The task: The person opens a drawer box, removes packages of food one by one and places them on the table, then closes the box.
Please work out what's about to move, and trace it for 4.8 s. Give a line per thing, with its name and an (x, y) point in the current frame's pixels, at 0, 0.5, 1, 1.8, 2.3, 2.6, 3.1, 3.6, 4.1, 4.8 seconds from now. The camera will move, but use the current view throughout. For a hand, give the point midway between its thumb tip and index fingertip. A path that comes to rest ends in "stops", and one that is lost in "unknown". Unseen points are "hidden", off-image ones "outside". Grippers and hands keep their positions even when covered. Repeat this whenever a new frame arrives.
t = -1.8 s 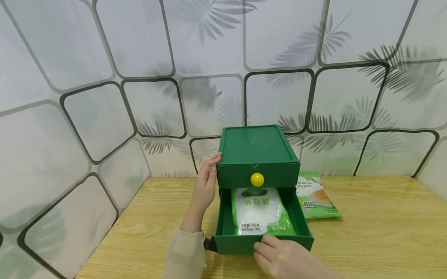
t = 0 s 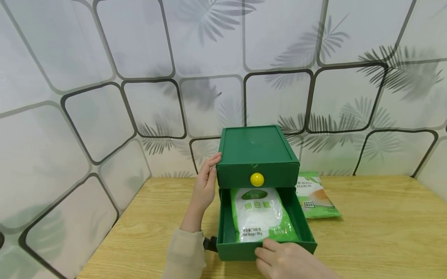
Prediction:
right hand: (255, 275) (255, 276) (255, 275) outside outside outside (257, 270) (267, 241) (274, 222) (277, 231)

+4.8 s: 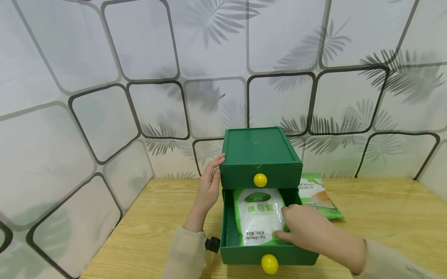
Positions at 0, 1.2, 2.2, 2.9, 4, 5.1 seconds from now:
right hand: (280, 231) (271, 214) (271, 219) (264, 223) (263, 213) (280, 209)

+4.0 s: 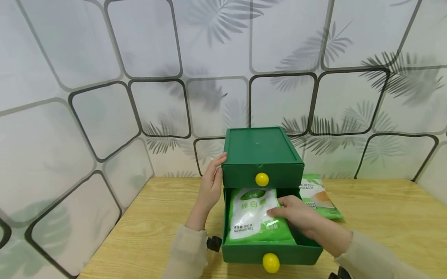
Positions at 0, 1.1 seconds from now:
right hand: (264, 212) (282, 208)

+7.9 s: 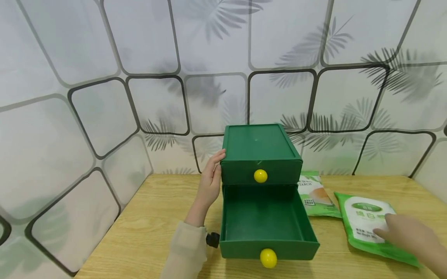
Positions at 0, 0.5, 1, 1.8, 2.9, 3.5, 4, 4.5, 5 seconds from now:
green and white sugar bag: hidden hidden hidden (359, 206) (352, 197) stops

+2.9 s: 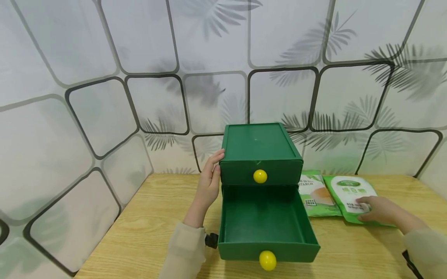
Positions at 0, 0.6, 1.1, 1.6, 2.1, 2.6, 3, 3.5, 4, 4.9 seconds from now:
right hand: (355, 209) (355, 207) (356, 207) (343, 189) (328, 177) (319, 173) (319, 176) (307, 190) (283, 219) (257, 260)

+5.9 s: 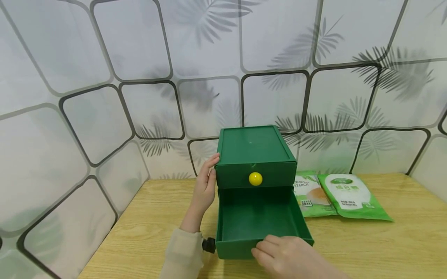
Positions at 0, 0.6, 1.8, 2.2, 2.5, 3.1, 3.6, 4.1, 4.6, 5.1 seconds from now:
green middle drawer with yellow knob: (262, 227) (260, 218) (255, 206) (255, 201) stops
right hand: (250, 267) (253, 244) (251, 209) (251, 206) (252, 205) (252, 204) (252, 212) (253, 221) (254, 224) (255, 225)

